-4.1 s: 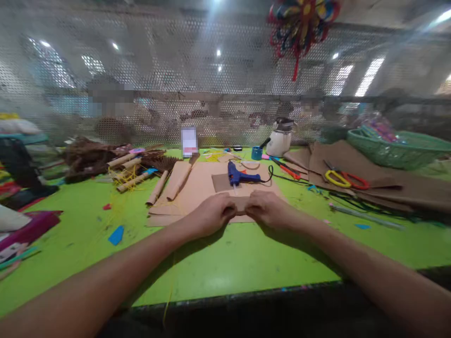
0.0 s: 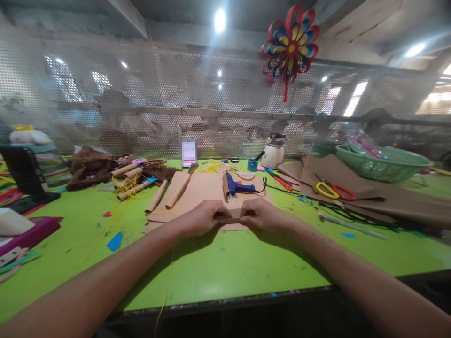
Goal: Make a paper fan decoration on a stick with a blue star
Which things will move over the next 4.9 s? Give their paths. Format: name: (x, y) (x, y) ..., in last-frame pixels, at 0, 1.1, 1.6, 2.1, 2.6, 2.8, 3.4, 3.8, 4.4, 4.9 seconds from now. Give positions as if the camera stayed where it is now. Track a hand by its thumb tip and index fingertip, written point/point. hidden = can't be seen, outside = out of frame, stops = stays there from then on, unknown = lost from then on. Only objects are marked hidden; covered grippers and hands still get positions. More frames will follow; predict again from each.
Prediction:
left hand: (227, 220)/(230, 223) (229, 223)/(228, 227) (228, 222)/(226, 224) (229, 224)/(224, 226) (227, 224)/(223, 225) (228, 223)/(223, 226) (226, 223)/(224, 226) (227, 223)/(227, 226) (232, 225)/(238, 224) (231, 229)/(236, 229)

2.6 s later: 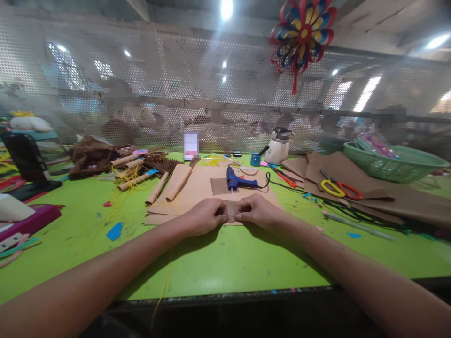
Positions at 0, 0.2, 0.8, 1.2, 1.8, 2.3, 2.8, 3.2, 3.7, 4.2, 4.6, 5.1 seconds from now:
left hand: (227, 218)/(223, 220) (228, 218)/(223, 221) (226, 217)/(224, 220) (228, 218)/(227, 220) (233, 220)/(239, 219) (231, 224)/(236, 224) (226, 223)/(238, 222) (214, 223)/(227, 226) (214, 217)/(219, 218) unknown
right hand: (240, 219)/(241, 222) (240, 217)/(244, 222) (243, 217)/(242, 220) (243, 216)/(245, 218) (245, 216)/(244, 217) (248, 217)/(247, 218) (246, 223)/(241, 223) (257, 222)/(247, 224) (249, 222)/(251, 226) (244, 217)/(246, 222) (240, 210)/(241, 215) (238, 209)/(233, 212)

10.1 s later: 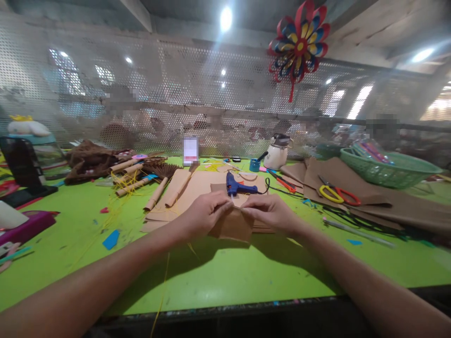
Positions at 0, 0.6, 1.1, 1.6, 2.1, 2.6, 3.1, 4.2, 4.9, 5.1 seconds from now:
left hand: (233, 206)/(229, 217) (235, 220)/(231, 226) (233, 217)/(234, 221) (231, 218)/(231, 219) (228, 219)/(228, 223) (226, 215)/(225, 220) (225, 219)/(223, 224) (234, 212)/(223, 221) (235, 217)/(231, 225) (236, 217)/(233, 225)
right hand: (245, 213)/(242, 217) (241, 221)/(241, 226) (241, 219)/(236, 222) (242, 217)/(240, 220) (243, 218)/(243, 222) (243, 220)/(244, 224) (248, 223)/(244, 225) (251, 221)/(249, 223) (246, 221)/(242, 217) (240, 222)/(239, 223)

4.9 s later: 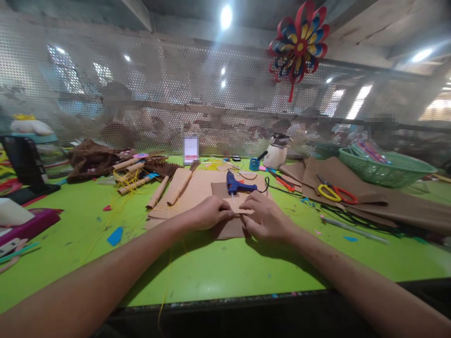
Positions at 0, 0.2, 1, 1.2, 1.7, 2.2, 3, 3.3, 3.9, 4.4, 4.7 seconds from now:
small brown paper sheet: (230, 223) (231, 225) (239, 232) (239, 231) (239, 230) (239, 224) (238, 227) (235, 223) stops
left hand: (235, 214)/(231, 222) (236, 215)/(233, 222) (234, 222)/(227, 227) (233, 222)/(227, 227) (231, 222)/(224, 225) (227, 216)/(225, 219) (235, 217)/(229, 224) (231, 212)/(221, 222) (233, 215)/(231, 218) (232, 214)/(227, 219) (226, 217)/(226, 219)
right hand: (246, 219)/(242, 215) (240, 219)/(239, 220) (245, 224)/(247, 225) (241, 224)/(244, 227) (244, 218)/(251, 227) (251, 212)/(240, 198) (236, 215)/(237, 221) (238, 213)/(236, 215) (235, 214)/(236, 217) (236, 215)/(240, 217) (240, 215)/(242, 219)

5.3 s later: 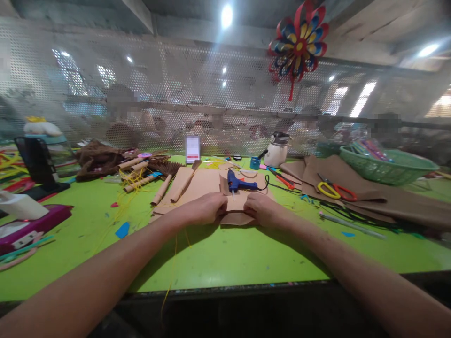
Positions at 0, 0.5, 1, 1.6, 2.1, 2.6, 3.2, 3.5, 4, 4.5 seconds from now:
left hand: (220, 216)/(222, 216) (222, 214)/(221, 216) (226, 198)/(227, 208) (237, 212)/(230, 219) (236, 210)/(226, 220) (234, 213)/(231, 219) (224, 214)/(221, 222) (232, 216)/(228, 221) (227, 216)/(231, 221) (231, 217)/(227, 224)
right hand: (248, 216)/(249, 216) (252, 216)/(250, 217) (249, 213)/(247, 216) (242, 213)/(237, 207) (241, 208)/(243, 215) (241, 214)/(237, 217) (240, 213)/(241, 221) stops

